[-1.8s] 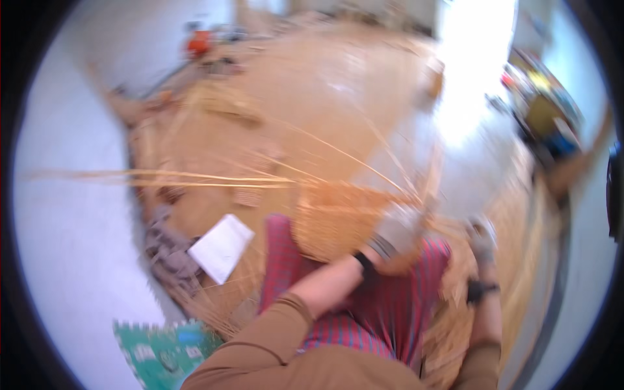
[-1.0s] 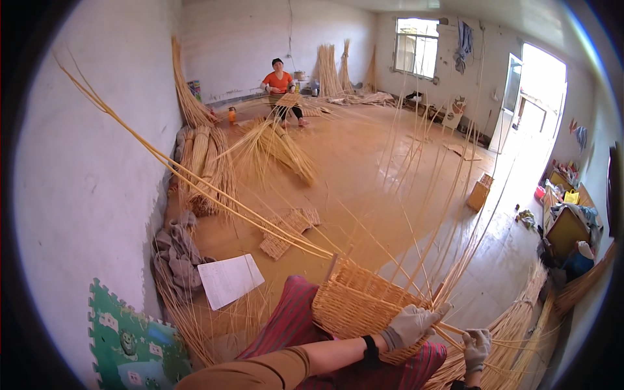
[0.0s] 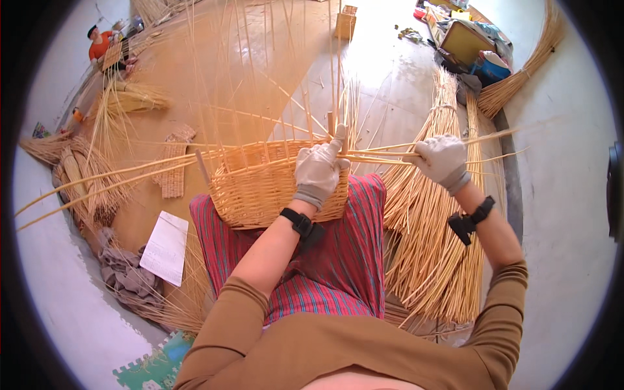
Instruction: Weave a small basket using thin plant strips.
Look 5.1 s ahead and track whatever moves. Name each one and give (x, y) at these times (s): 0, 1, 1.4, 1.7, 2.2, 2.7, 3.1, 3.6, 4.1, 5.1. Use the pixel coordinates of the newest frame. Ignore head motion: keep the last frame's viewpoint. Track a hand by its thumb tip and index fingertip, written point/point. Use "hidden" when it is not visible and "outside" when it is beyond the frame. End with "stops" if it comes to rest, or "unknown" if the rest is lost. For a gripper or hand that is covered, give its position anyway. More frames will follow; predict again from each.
partly woven wicker basket: (273, 183) (291, 184) (287, 184) (285, 177) (282, 182) (287, 181) (278, 178) (278, 187) stops
left hand: (341, 161)/(343, 126) (301, 96)/(302, 100) (261, 137)/(262, 121) (256, 186)/(257, 177) (315, 177)/(321, 154) (322, 187)/(330, 157) (337, 180)/(339, 159) (347, 173)/(342, 143) (347, 182)/(339, 152) (344, 182)/(339, 158)
right hand: (410, 157)/(424, 157) (328, 154)/(346, 152) (351, 146)/(359, 140) (364, 129)/(360, 137) (355, 130)/(352, 144) (341, 95)/(348, 87) (387, 122)/(385, 113) (377, 154)/(379, 162) (402, 127)/(389, 127) (350, 118)/(353, 117)

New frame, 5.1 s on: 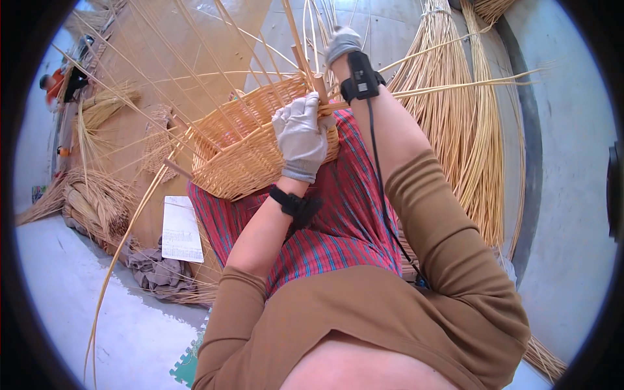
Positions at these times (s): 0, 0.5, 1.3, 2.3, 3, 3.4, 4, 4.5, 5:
left hand: (330, 118)/(315, 93) (328, 119)/(310, 89) (323, 119)/(311, 91) (263, 130)/(274, 118) (235, 123)/(249, 102) (229, 116)/(251, 110) (238, 127)/(254, 108) (220, 106)/(247, 107) (216, 113)/(250, 121)
right hand: (326, 40)/(330, 38) outside (436, 40)/(414, 43) (325, 71)/(320, 60) (327, 92)/(318, 76) (324, 104)/(321, 76) (321, 102)/(321, 79) (320, 108)/(324, 72) (315, 119)/(324, 83)

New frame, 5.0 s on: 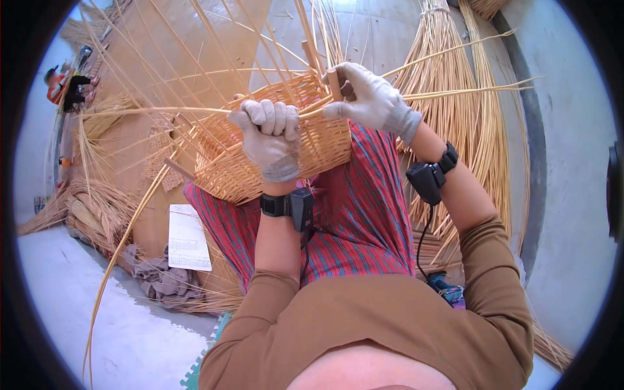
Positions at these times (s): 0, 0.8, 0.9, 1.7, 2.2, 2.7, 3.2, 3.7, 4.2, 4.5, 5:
partly woven wicker basket: (268, 138) (275, 139) (277, 142) (273, 134) (265, 136) (266, 136) (286, 138) (286, 138) (284, 143) stops
long thin willow strip: hidden hidden hidden hidden (458, 189) (462, 201) (474, 156) (339, 180) (319, 310) (330, 290) (318, 286)
left hand: (224, 112)/(260, 120) (213, 106)/(208, 91) (192, 130)/(187, 116) (212, 181)/(202, 165) (203, 177)/(193, 163) (205, 175)/(195, 160) (308, 190)/(304, 167) (217, 200)/(217, 187) (224, 184)/(208, 169) (223, 186)/(210, 169) (181, 147)/(212, 151)
right hand: (325, 116)/(332, 80) (327, 82)/(340, 74) (327, 83)/(341, 75) (397, 138)/(389, 138) (429, 211)/(427, 212) (443, 235)/(447, 236) (410, 191)/(410, 192) (321, 176)/(296, 185) (250, 272)/(237, 257) (252, 257)/(244, 242) (251, 250)/(248, 245)

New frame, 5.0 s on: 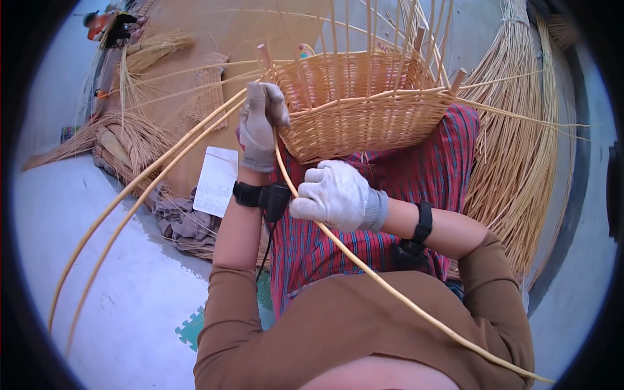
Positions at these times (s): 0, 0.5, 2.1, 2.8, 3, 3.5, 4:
partly woven wicker basket: (359, 105) (350, 103) (355, 104) (349, 103) (351, 103) (344, 104) (341, 106)
long thin willow strip: (369, 271) (412, 99) (426, 77) (447, 85) (439, 84) (484, 85) (462, 72)
left hand: (246, 84)/(281, 96) (230, 91)/(274, 106) (285, 91)/(279, 86) (333, 84)/(331, 103) (334, 92)/(322, 98) (371, 71)/(367, 76) (368, 66)/(358, 83)
right hand: (303, 215)/(302, 209) (344, 105)/(356, 106) (421, 73)/(425, 71) (323, 6)/outside (425, 68)/(423, 55) (454, 87)/(462, 84) (454, 87)/(448, 77)

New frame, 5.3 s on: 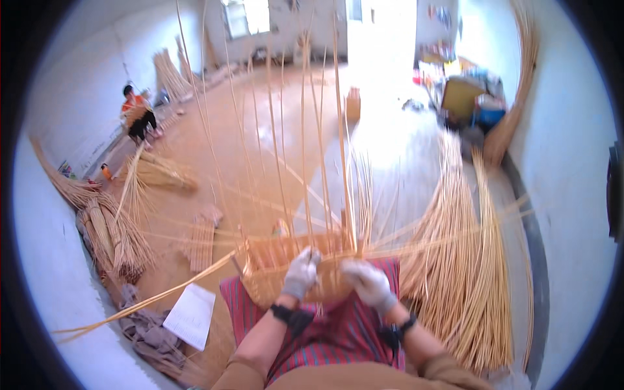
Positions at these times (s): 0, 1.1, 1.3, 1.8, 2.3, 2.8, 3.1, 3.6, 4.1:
partly woven wicker basket: (297, 268) (343, 247) (336, 240) (299, 249) (302, 254) (298, 255) (300, 257) (300, 256) (302, 249)
left hand: (317, 253)/(317, 255) (362, 282)/(358, 260) (337, 257)/(322, 234) (281, 260)/(267, 245) (278, 254)/(266, 241) (278, 254)/(264, 234) (286, 250)/(269, 235) (279, 238)/(271, 232) (282, 222)/(280, 220)
right hand: (350, 279)/(345, 267) (418, 260)/(402, 249) (386, 249)/(383, 237) (323, 254)/(330, 230) (309, 226)/(309, 222) (307, 185)/(307, 189) (285, 191)/(285, 196) (330, 211)/(320, 215) (349, 210)/(341, 216)

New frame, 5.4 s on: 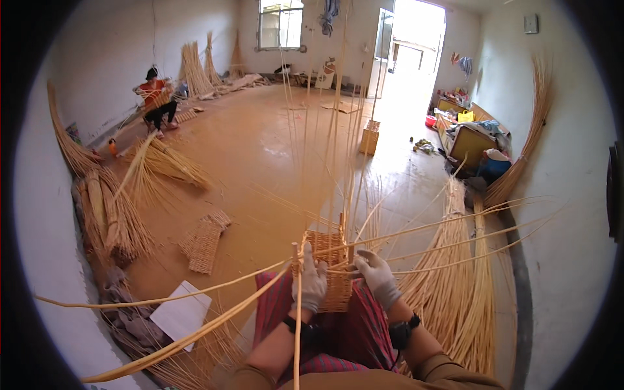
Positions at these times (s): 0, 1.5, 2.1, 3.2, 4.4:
left hand: (323, 268)/(306, 250) (329, 271)/(319, 264) (330, 272)/(320, 268) (315, 277)/(323, 260) (301, 289)/(293, 269)
right hand: (355, 261)/(357, 252) (379, 257)/(385, 252) (369, 277)/(367, 278) (339, 279)/(341, 260) (311, 261)/(316, 256)

